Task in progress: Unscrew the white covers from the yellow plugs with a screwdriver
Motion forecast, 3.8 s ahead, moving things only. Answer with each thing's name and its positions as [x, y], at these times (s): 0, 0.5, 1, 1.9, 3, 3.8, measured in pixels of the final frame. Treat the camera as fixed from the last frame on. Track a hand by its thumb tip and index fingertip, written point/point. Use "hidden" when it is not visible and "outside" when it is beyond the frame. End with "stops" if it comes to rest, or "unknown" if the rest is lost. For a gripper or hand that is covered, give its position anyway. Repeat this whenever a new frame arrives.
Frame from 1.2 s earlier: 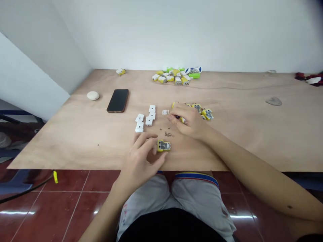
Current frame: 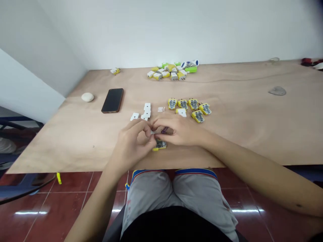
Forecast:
white plug cover: [152, 134] [160, 137] [158, 143] stops
small screwdriver: [165, 130] [175, 136] [173, 142] [174, 144] [186, 122] [161, 131]
left hand: [151, 136]/[147, 139] [154, 150]/[154, 133] [155, 151]/[155, 138] [156, 151]/[159, 141] [158, 149]/[161, 148] [158, 150]/[160, 150]
right hand: [154, 137]/[153, 134] [163, 142]/[159, 139] [164, 146]/[159, 145] [164, 148]/[160, 148] [165, 148]/[163, 148] [164, 114]/[161, 130]

